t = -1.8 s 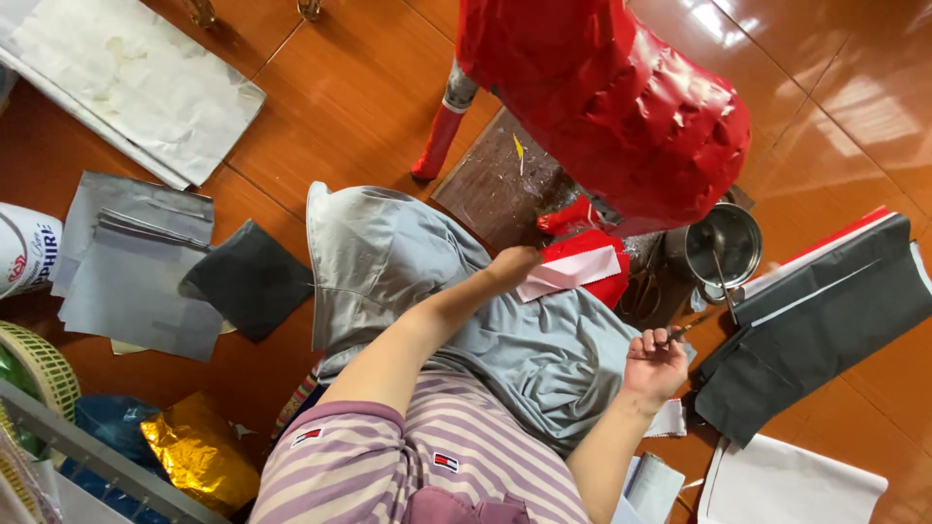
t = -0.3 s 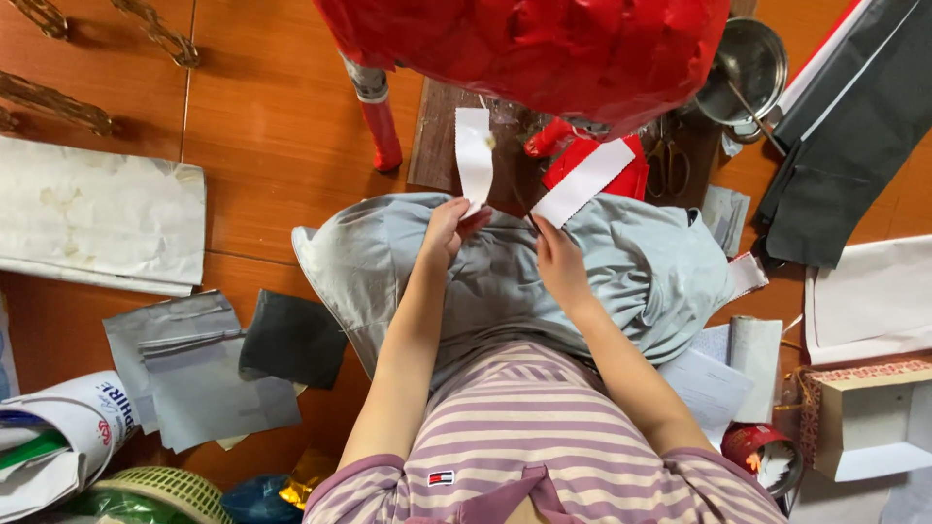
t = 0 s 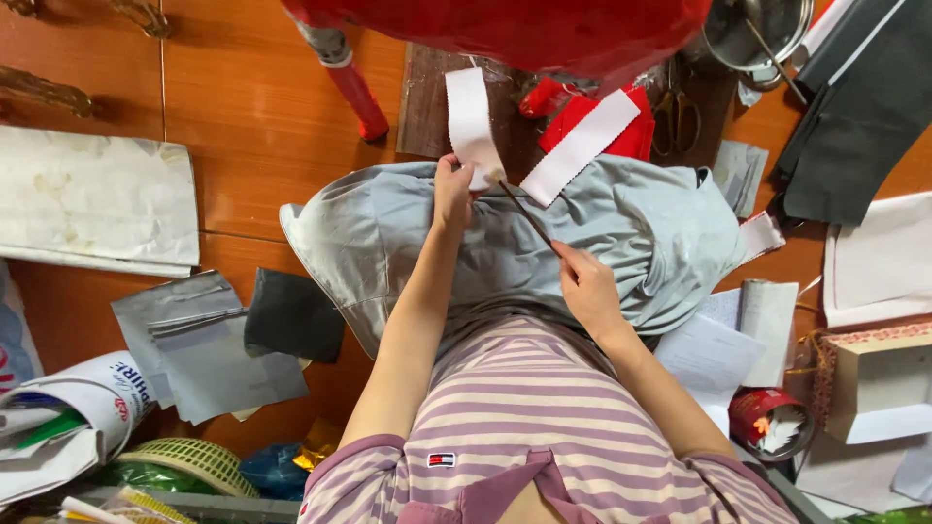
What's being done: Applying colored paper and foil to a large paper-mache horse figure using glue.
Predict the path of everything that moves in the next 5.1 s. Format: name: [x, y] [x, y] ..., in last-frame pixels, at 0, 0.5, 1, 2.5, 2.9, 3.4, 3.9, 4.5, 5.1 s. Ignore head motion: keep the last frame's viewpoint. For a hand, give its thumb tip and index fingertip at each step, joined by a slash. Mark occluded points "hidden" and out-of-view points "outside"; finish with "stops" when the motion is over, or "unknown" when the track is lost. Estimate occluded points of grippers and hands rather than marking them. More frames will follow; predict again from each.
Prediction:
red paper strip with white back: [472, 128] [480, 148] [492, 173] [391, 45] [399, 40] [404, 56] [380, 17] [357, 67] [426, 48]
wooden glue stick: [533, 221] [553, 226] [757, 88] [797, 74] stops
left hand: [472, 161]/[468, 154] [465, 159]/[479, 149] [469, 170]/[477, 154] [374, 75]/[316, 38] [414, 53]/[360, 11] [420, 52]/[389, 40] [428, 66]/[414, 44] [338, 116]/[325, 112] [409, 44]/[380, 6]
right hand: [563, 261]/[555, 241] [592, 266]/[579, 243] [724, 142]/[731, 119] [445, 30]/[431, 19] outside [438, 34]/[431, 45] [376, 51]/[391, 24] [373, 63]/[392, 9] [430, 47]/[426, 28]

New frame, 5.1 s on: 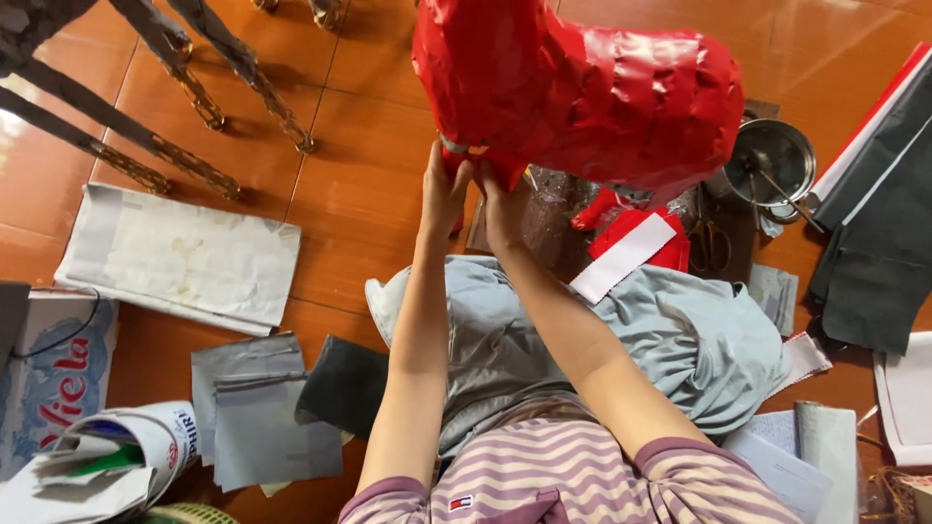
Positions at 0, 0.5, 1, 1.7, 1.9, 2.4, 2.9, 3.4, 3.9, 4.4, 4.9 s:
red paper strip with white back: [481, 164] [467, 165] [457, 165] [446, 146] [445, 152] [446, 159] [448, 163] stops
left hand: [468, 161]/[451, 136] [473, 158]/[455, 144] [474, 159]/[457, 151] [479, 171]/[462, 155] [470, 178]/[448, 145] [440, 152]/[438, 149] [451, 168]/[447, 154] [455, 182]/[446, 155] [436, 178]/[426, 158] [459, 163]/[428, 135] [465, 173]/[419, 144]
right hand: [484, 164]/[482, 152] [476, 182]/[481, 201] [475, 172]/[481, 160] [459, 158]/[457, 158] [461, 162]/[457, 158] [457, 157]/[453, 152] [454, 153]/[447, 147] [459, 162]/[443, 143] [451, 154]/[439, 143] [456, 148]/[443, 138] [440, 139]/[438, 150]

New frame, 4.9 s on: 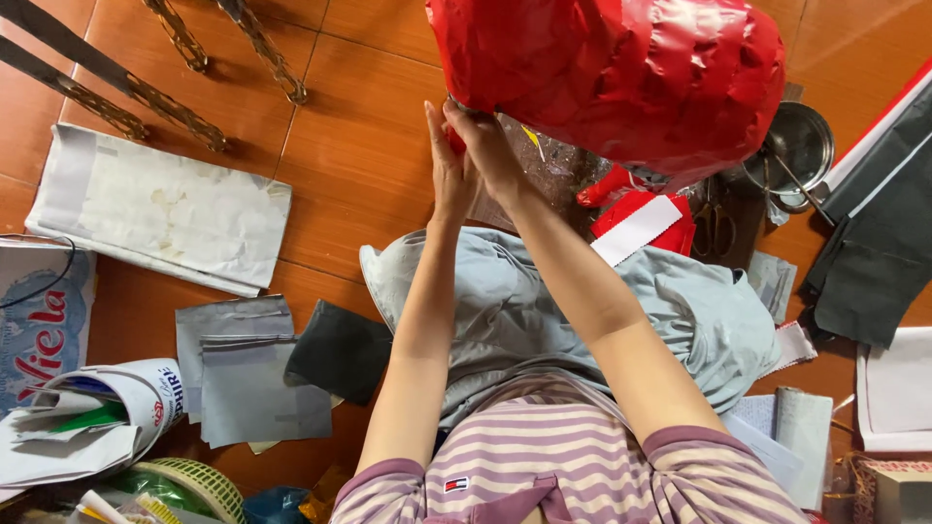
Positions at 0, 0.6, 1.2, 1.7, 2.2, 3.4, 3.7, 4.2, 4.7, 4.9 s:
red paper-mache horse: [606, 73] [598, 72] [598, 80] [642, 83] [661, 59] [745, 0] [734, 0] [594, 36] [575, 42] [569, 65]
red paper strip with white back: [456, 135] [451, 119] [469, 140] [499, 136] [501, 124] [703, 69] [658, 49] hidden hidden hidden
left hand: [474, 143]/[426, 108] [438, 195]/[427, 182] [472, 201]/[445, 171] [464, 211]/[451, 184] [460, 206]/[448, 183] [549, 252]/[550, 196] [556, 262]/[553, 216] [541, 241]/[548, 215] [464, 202]/[504, 208] [491, 292]/[508, 291]
right hand: [451, 105]/[447, 116] [451, 134]/[472, 117] [463, 152]/[473, 129] [511, 144]/[534, 150] [483, 110]/[494, 110] [714, 52]/[667, 14] [657, 33]/[628, 21] [522, 270]/[498, 225] [608, 325]/[601, 307] [646, 332]/[644, 320]

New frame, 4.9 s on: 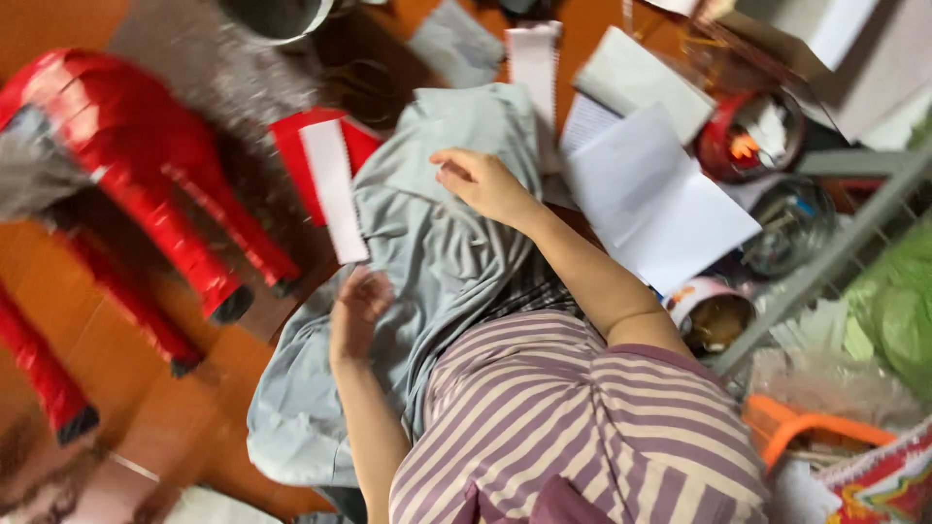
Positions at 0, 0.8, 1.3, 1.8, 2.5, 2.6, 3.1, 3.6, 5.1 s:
clear plastic packet of papers: [644, 84] [644, 84] [644, 84] [645, 36] [522, 70] [496, 99] [399, 167] [318, 232] [670, 4]
creased white printed paper sheet: [658, 201] [672, 202] [690, 214] [657, 209] stops
left hand: [338, 300]/[364, 268] [527, 333]/[529, 307] [434, 306]/[440, 278] [418, 291]/[418, 267] [431, 261]/[433, 236] [435, 257]/[426, 222] [447, 225]/[395, 186] [413, 225]/[352, 209] [398, 264]/[398, 260]
right hand: [442, 175]/[434, 166] [583, 170]/[586, 165] [572, 189]/[594, 175] [649, 76]/[652, 70] [575, 70]/[575, 37] [551, 87]/[539, 58] [460, 143]/[438, 128] [443, 206]/[422, 177] [682, 50]/[693, 28]

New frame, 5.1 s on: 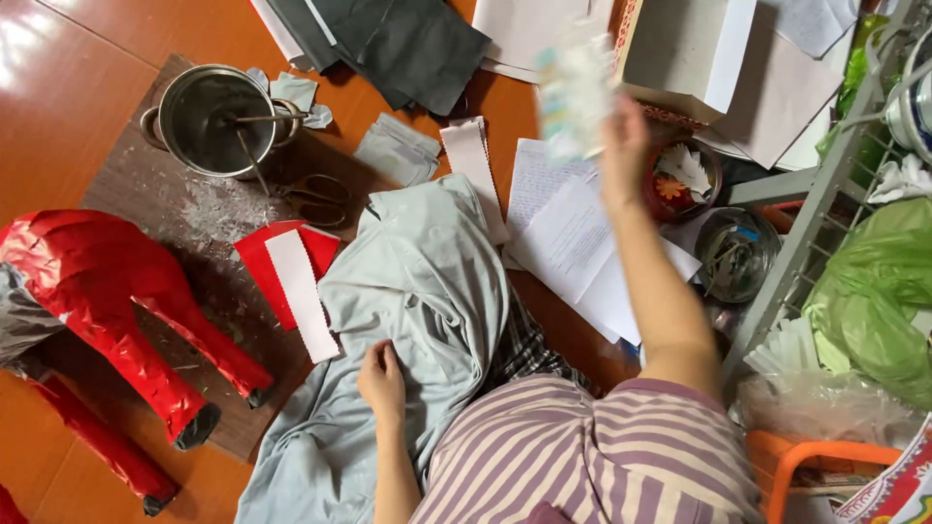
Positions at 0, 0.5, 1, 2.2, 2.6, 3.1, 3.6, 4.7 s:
clear plastic packet of papers: [577, 90] [668, 60] stops
handwritten white paper sheet: [550, 189] [550, 189] [567, 201] [477, 215] [426, 283] [422, 295] [404, 318] outside
handwritten white paper sheet: hidden hidden hidden [625, 216] [638, 199] [642, 197] [530, 199] [295, 404]
creased white printed paper sheet: [590, 255] [590, 255] [587, 240] [607, 277] hidden hidden hidden hidden
left hand: [387, 346]/[387, 342] [391, 338]/[391, 333] [421, 349]/[412, 335] [466, 329]/[461, 302] [425, 319]/[424, 303] [411, 313]/[426, 298] [417, 309]/[425, 289] [273, 420]/[217, 414]
right hand: [605, 115]/[611, 95] [605, 95]/[608, 86] [581, 134]/[582, 123] [517, 296]/[510, 284] [576, 243]/[584, 225] [609, 234]/[614, 233] [530, 237]/[535, 240] [308, 372]/[294, 371]

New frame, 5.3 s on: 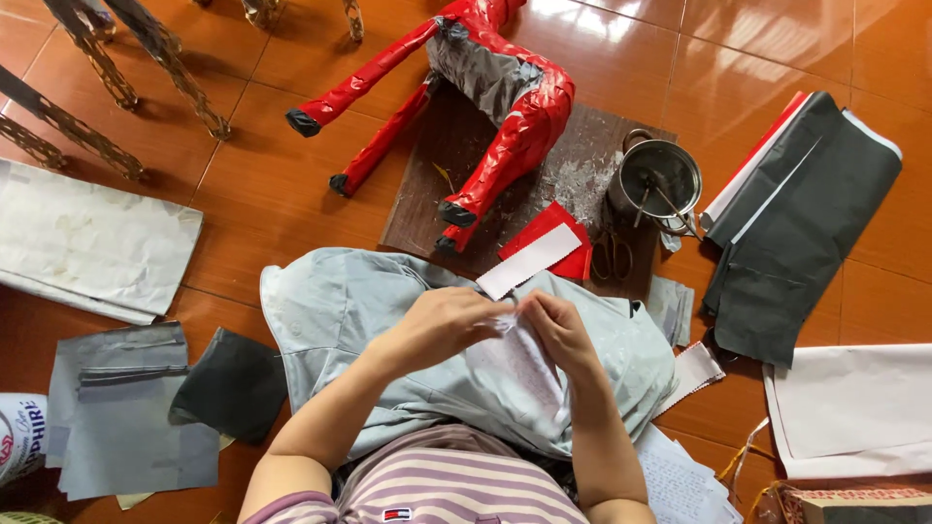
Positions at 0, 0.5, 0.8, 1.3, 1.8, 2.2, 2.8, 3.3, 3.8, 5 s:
handwritten white paper sheet: [517, 349] [503, 311] [399, 275] [439, 337] [516, 270] [529, 275] [504, 310] [499, 307] [488, 312] [389, 254]
handwritten white paper sheet: [521, 354] [510, 315] [402, 271] [440, 335] [516, 271] [529, 275] [504, 311] [499, 308] [489, 314] [388, 253]
left hand: [492, 332]/[504, 312] [473, 326]/[478, 320] [337, 278]/[329, 277] [389, 336]/[389, 308] [502, 285]/[506, 276] [500, 275]/[487, 224] [495, 298]/[503, 270] [479, 303]/[476, 248] [478, 319]/[470, 270] [382, 270]/[380, 259]
right hand: [527, 303]/[522, 321] [566, 285]/[555, 300] [594, 293]/[590, 309] [569, 265]/[570, 270] [573, 261]/[561, 221] [536, 280]/[543, 266] [535, 291]/[524, 280] [516, 309]/[515, 287] [530, 310]/[518, 278] [477, 211]/[479, 171]

